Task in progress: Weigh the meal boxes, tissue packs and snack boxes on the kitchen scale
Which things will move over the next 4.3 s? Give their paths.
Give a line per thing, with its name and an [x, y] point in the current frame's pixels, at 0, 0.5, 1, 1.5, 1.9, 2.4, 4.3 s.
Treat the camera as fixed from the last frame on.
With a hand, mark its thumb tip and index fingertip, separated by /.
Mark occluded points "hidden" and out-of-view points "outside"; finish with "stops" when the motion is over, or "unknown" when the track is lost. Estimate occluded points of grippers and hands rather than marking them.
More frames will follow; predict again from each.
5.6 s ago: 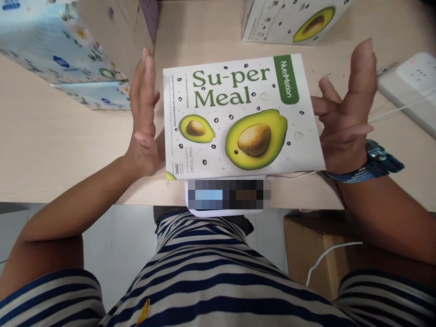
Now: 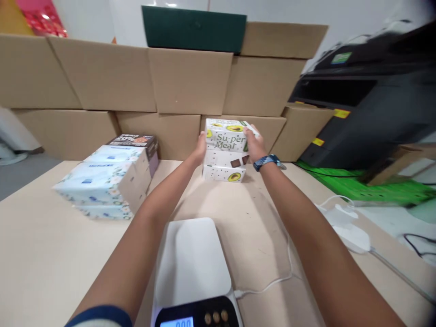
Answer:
blue floral Manhua tissue pack: [95, 184] [95, 184] [101, 192] [192, 250] [190, 258] [190, 258] [224, 183]

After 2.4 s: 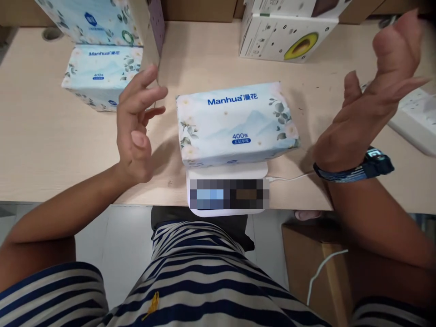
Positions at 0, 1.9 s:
blue floral Manhua tissue pack: [236, 124] [272, 49]
left hand: [124, 138]/[159, 90] outside/[240, 15]
right hand: [430, 79]/[386, 20] [270, 74]/[281, 36]

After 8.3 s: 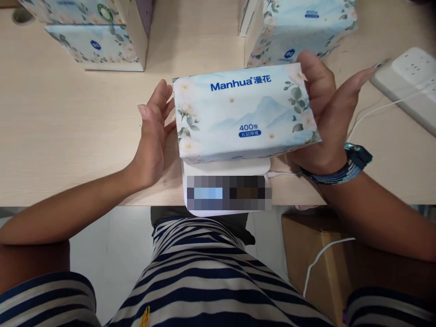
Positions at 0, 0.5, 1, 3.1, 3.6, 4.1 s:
blue floral Manhua tissue pack: [245, 114] [248, 112] outside stops
blue floral Manhua tissue pack: [78, 12] [78, 12] [78, 12] outside [228, 122] [239, 115]
right hand: [384, 56]/[290, 56] [378, 69]/[292, 55] [376, 79]/[321, 39] unknown

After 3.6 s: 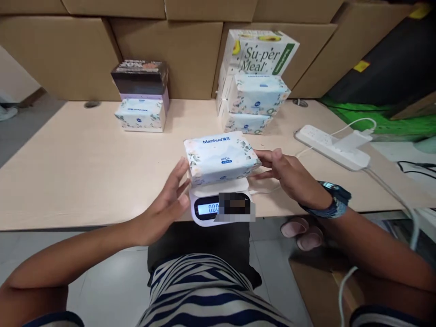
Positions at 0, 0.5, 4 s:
blue floral Manhua tissue pack: [221, 158] [228, 155] [267, 126]
left hand: [185, 201]/[190, 160] [166, 147]/[175, 133] [253, 85]/[261, 96]
right hand: [275, 146]/[241, 152] [276, 131]/[249, 130] [293, 120]/[298, 102]

